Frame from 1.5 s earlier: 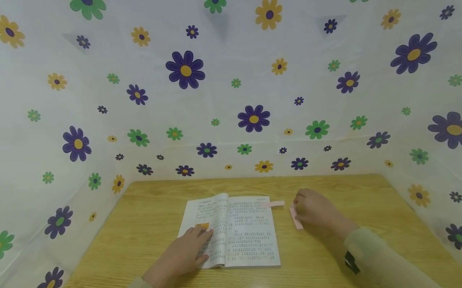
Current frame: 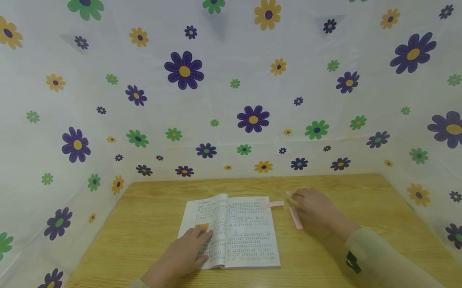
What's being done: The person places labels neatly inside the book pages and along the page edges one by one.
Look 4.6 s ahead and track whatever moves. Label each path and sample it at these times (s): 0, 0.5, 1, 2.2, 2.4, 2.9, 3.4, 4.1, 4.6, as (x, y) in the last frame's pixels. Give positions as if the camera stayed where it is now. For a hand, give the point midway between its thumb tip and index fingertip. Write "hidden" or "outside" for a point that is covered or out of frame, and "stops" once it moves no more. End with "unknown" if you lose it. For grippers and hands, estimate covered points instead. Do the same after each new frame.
pink sticky label strip: (290, 196) (289, 194) (288, 197) (286, 204) (286, 205) (282, 204) (274, 206) (269, 211) (267, 212)
right hand: (282, 200) (285, 197) (286, 198) (277, 198) (275, 199) (272, 201) (270, 205) (264, 207) (262, 210)

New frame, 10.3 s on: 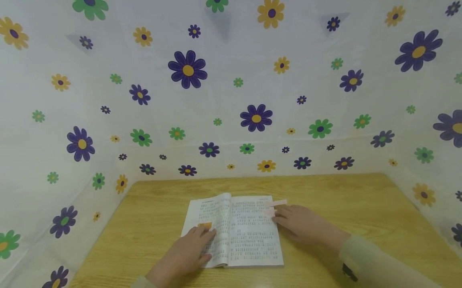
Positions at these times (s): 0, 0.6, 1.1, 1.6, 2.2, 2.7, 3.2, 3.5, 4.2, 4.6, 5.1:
right hand: (266, 219) (272, 219) (280, 215) (283, 211) stops

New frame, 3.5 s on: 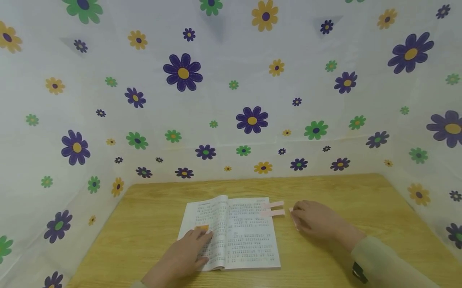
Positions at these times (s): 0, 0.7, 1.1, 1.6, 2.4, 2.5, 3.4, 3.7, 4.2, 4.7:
right hand: (283, 214) (283, 214) (282, 214) (283, 214) (282, 211) (282, 211) (277, 204) (278, 204) (281, 207) (281, 211)

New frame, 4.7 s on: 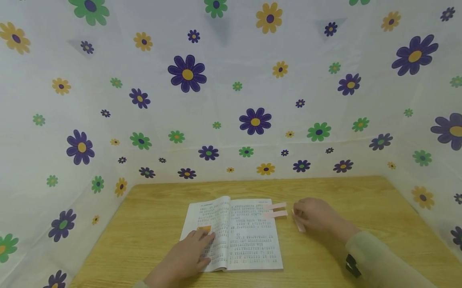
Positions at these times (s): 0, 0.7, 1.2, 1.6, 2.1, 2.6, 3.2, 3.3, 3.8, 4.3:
pink sticky label strip: (298, 222) (298, 219) (298, 218) (298, 216) (298, 214) (297, 211) (297, 208) (297, 207) (296, 201) (297, 198)
right hand: (284, 212) (286, 212) (286, 212) (286, 210) (286, 208) (286, 206) (288, 205) (286, 204) (286, 203) (288, 201)

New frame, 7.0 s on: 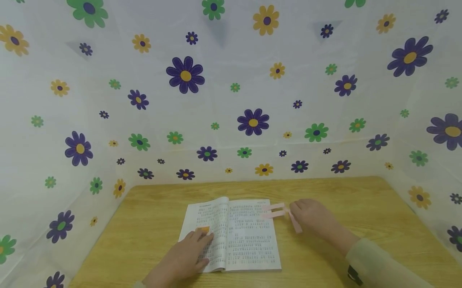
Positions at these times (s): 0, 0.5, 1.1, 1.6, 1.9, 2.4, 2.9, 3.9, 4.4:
pink sticky label strip: (287, 210) (284, 215) (278, 220) (273, 221) (272, 221) (270, 222) stops
right hand: (284, 206) (280, 211) (274, 214) (269, 215) (267, 216) (266, 219) (263, 220) (262, 221) (262, 223)

